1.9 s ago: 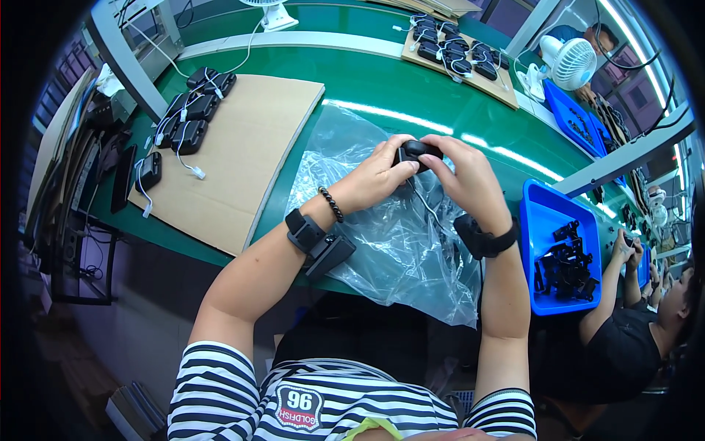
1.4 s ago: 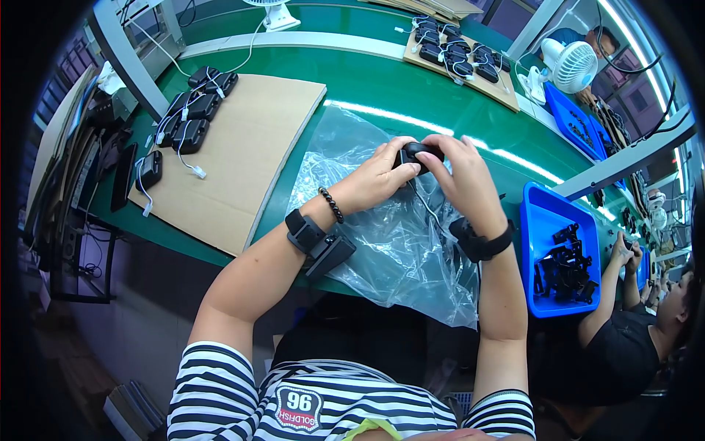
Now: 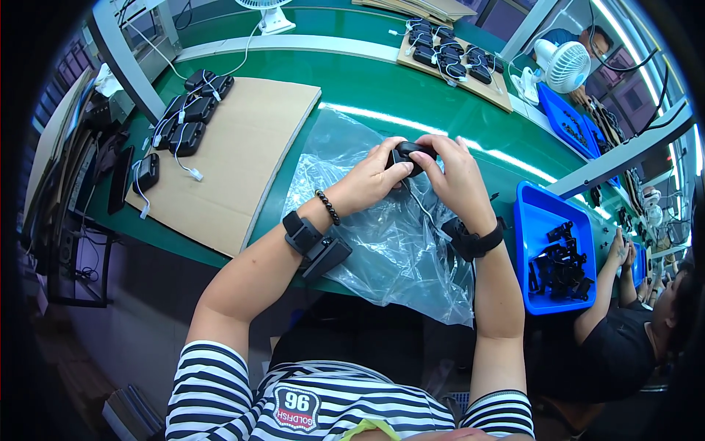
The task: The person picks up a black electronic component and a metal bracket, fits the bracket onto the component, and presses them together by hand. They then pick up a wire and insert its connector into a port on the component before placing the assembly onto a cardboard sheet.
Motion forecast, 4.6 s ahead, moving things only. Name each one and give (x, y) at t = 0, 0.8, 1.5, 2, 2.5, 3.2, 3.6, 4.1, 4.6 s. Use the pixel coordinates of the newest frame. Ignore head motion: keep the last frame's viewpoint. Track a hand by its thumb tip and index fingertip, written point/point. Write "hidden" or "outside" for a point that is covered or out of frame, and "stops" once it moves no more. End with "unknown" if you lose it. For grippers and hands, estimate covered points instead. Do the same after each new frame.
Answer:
black electronic component with white wire: (408, 158) (444, 103) (458, 107) stops
black electronic component with white wire: (186, 138) (186, 138) (186, 138) (199, 153) (363, 81) (389, 154) (398, 157) (397, 159) (397, 163)
left hand: (408, 166)/(404, 142) (416, 140)/(417, 146) (415, 157)/(421, 155) (408, 159)/(417, 162) (417, 166)/(422, 148) (369, 115)/(400, 128) (383, 121)/(409, 138) (400, 139)/(408, 140) (403, 144)/(407, 146)
right hand: (417, 155)/(421, 143) (446, 96)/(449, 87) (205, 145)/(196, 123) (214, 164)/(212, 128) (371, 104)/(379, 58) (388, 172)/(414, 133) (508, 234)/(509, 219) (511, 231)/(512, 220) (496, 232)/(495, 225)

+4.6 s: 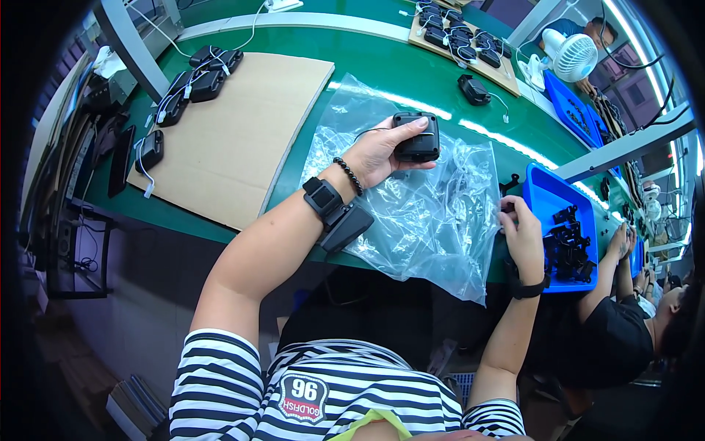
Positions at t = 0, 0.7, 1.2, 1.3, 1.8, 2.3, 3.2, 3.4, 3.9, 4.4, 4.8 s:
black electronic component with white wire: (415, 138) (424, 145) (426, 148) (426, 148) (423, 143) (418, 142) stops
black metal bracket: (508, 190) (461, 135) (445, 143) (443, 142) (446, 143) (447, 148) (443, 151) (441, 150) (441, 154) (439, 154) (431, 159)
left hand: (421, 120)/(423, 122) (434, 132)/(432, 132) (440, 131)/(433, 138) (439, 130)/(432, 139) (433, 125)/(432, 130) (427, 116)/(427, 126) (443, 146)/(430, 120) (441, 147)/(429, 120) (440, 151)/(429, 125) (441, 154)/(430, 123) (436, 151)/(423, 123)
right hand: (506, 211)/(505, 204) (471, 174)/(460, 152) (444, 189)/(431, 169) (443, 189)/(431, 170) (436, 190)/(423, 174) (486, 200)/(491, 191) (447, 129)/(443, 116) (441, 130)/(436, 119) (441, 134)/(439, 126) (438, 135)/(438, 129) (430, 130)/(437, 125)

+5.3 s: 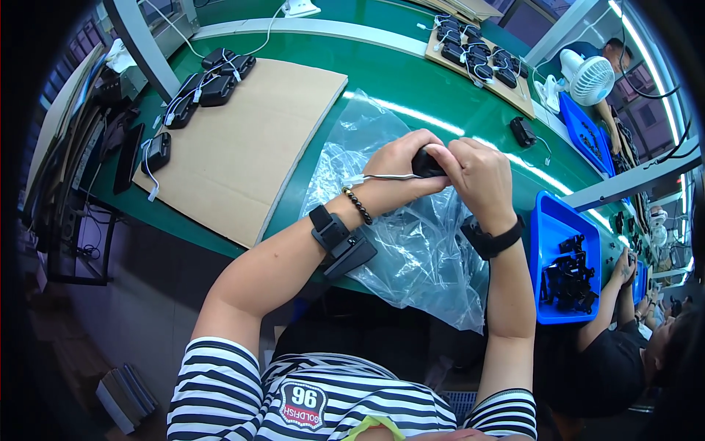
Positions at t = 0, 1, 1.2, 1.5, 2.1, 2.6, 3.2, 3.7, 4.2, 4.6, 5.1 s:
left hand: (450, 187)/(440, 153) (446, 182)/(434, 151) (444, 182)/(432, 151) (443, 178)/(429, 149) (439, 183)/(431, 153) (442, 175)/(430, 143) (443, 178)/(431, 147) (437, 178)/(430, 145) (441, 178)/(430, 146) (443, 179)/(430, 148) (440, 173)/(431, 144)
right hand: (435, 157)/(452, 155) (444, 161)/(450, 155) (438, 159)/(446, 154) (439, 154)/(455, 154) (442, 170)/(446, 156) (443, 158)/(452, 153) (438, 160)/(454, 157) (436, 164)/(449, 158) (441, 159)/(450, 151) (444, 161)/(455, 154) (437, 157)/(448, 147)

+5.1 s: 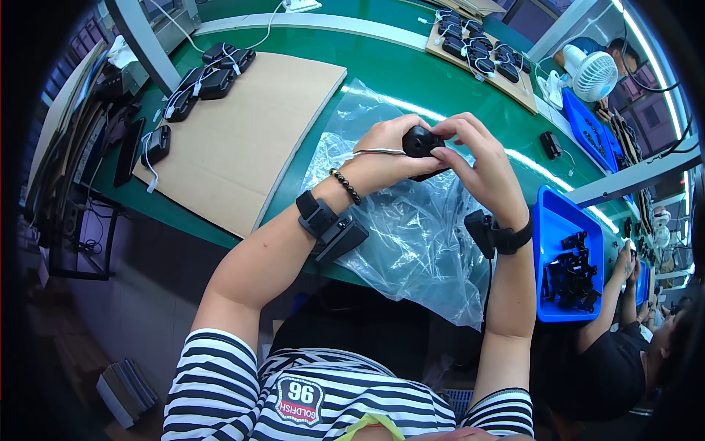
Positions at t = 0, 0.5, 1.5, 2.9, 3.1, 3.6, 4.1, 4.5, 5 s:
black electronic component with white wire: (421, 144) (407, 148) (400, 146) (398, 147) (403, 148) (402, 152) (407, 151) (403, 151) (411, 153)
left hand: (437, 164)/(428, 135) (420, 159)/(414, 138) (415, 157)/(412, 138) (413, 161)/(412, 143) (417, 164)/(414, 146) (419, 166)/(419, 145) (415, 165)/(414, 145) (419, 169)/(419, 148) (423, 170)/(420, 149)
right hand: (433, 147)/(445, 137) (419, 153)/(426, 140) (414, 148)/(426, 136) (413, 151)/(430, 146) (412, 148)/(419, 139) (408, 147)/(416, 135) (415, 156)/(418, 142) (408, 152)/(415, 140) (423, 159)/(423, 143)

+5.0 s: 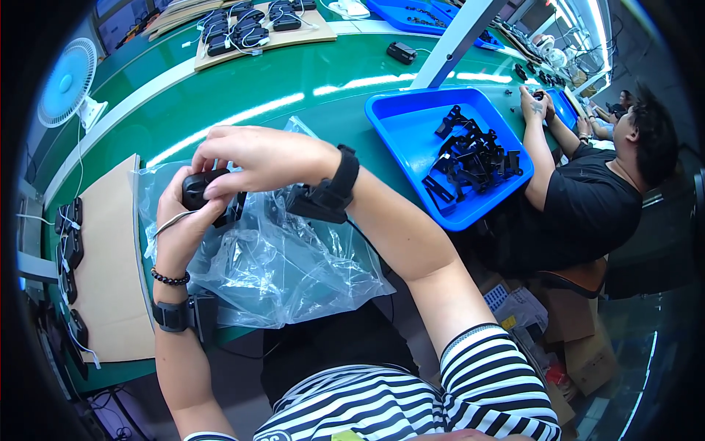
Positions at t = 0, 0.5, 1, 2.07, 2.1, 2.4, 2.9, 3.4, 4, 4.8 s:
black electronic component with white wire: (202, 192) (198, 194) (195, 194) (217, 179) (215, 181) (213, 184) (214, 181) (235, 95) (198, 152) (220, 161)
black metal bracket: (237, 206) (236, 213) (234, 210) (246, 199) (244, 200) (246, 202) (245, 202) (240, 131) (200, 187) (223, 187)
left hand: (226, 194)/(214, 176) (222, 192)/(210, 175) (219, 189)/(205, 169) (241, 187)/(219, 175) (240, 189)/(218, 178) (240, 190)/(220, 175) (242, 189)/(214, 158) (202, 163)/(170, 128) (168, 161)/(210, 130) (207, 164)/(224, 149)
right hand: (205, 194)/(203, 175) (197, 192)/(200, 173) (194, 189)/(199, 174) (218, 167)/(207, 159) (216, 168)/(206, 161) (218, 177)/(211, 165) (211, 194)/(197, 169) (249, 84)/(244, 70) (269, 119)/(264, 107) (306, 174)/(299, 160)

